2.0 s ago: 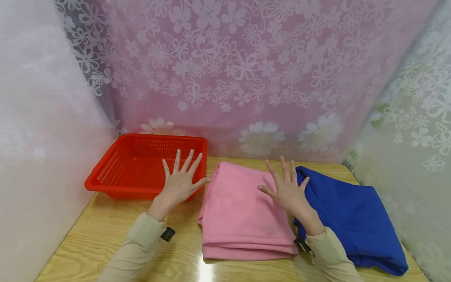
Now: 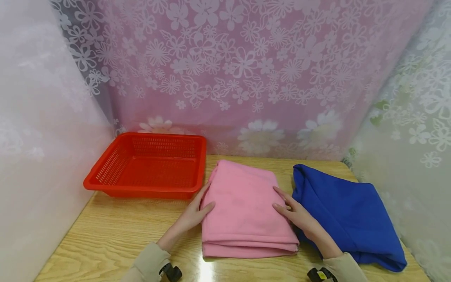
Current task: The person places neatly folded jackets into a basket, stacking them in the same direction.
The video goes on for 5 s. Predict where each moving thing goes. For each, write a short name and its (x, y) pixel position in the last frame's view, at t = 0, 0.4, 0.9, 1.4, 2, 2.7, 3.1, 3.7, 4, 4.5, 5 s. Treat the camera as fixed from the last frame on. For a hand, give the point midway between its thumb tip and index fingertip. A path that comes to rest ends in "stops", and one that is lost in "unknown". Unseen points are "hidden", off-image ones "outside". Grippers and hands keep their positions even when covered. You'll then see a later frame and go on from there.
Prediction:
folded pink jacket: (246, 210) (246, 211) (250, 213) (258, 209) (256, 200) (223, 169) (170, 152) (150, 158) (152, 158) (156, 162) (157, 163)
left hand: (217, 191) (219, 192) (221, 193) (228, 187) (226, 176) (192, 147) (146, 130) (132, 145) (133, 151) (137, 158) (142, 171)
right hand: (279, 195) (281, 197) (284, 198) (295, 194) (298, 185) (266, 156) (217, 141) (185, 154) (181, 159) (179, 167) (179, 174)

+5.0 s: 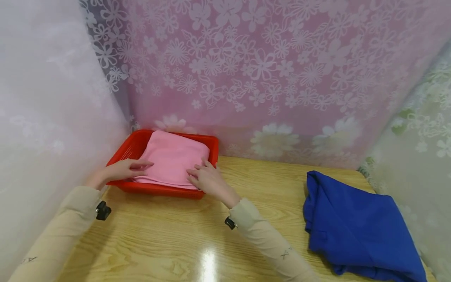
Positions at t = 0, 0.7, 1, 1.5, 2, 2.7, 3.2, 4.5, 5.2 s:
folded blue jacket: (362, 229) (362, 229) (362, 229) (362, 229) (362, 229) (363, 230) (358, 229) (337, 223) (314, 220)
left hand: (156, 169) (175, 153) (203, 158) (257, 172) (305, 186) (345, 223) (339, 223) (317, 219) (296, 213)
right hand: (192, 174) (217, 162) (242, 165) (311, 178) (369, 197) (389, 216) (383, 216) (371, 218) (348, 213)

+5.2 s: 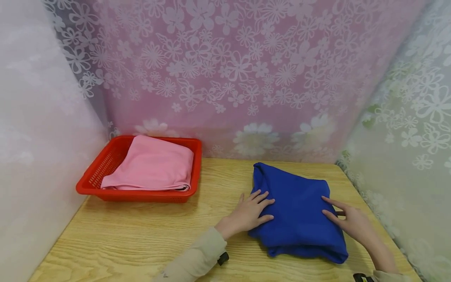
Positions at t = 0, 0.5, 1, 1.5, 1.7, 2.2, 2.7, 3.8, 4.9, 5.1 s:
folded blue jacket: (295, 214) (280, 211) (263, 210) (249, 211) (247, 210) (248, 211) (248, 211) (250, 210) (256, 207) (256, 200)
left hand: (278, 208) (263, 206) (248, 204) (235, 205) (233, 205) (222, 199) (220, 194) (231, 192) (236, 186) (235, 178)
right hand: (326, 205) (310, 202) (293, 200) (280, 201) (279, 200) (282, 201) (283, 200) (287, 199) (294, 195) (297, 189)

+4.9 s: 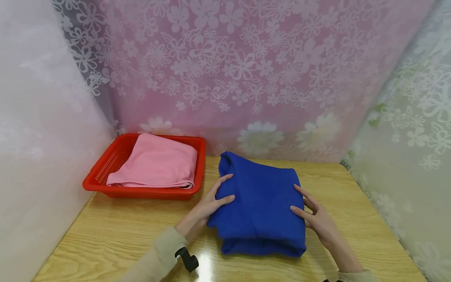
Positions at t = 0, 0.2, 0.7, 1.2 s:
folded blue jacket: (259, 206) (259, 199) (254, 189) (207, 162)
left hand: (239, 185) (238, 177) (229, 167) (185, 139)
right hand: (298, 195) (301, 188) (297, 176) (255, 149)

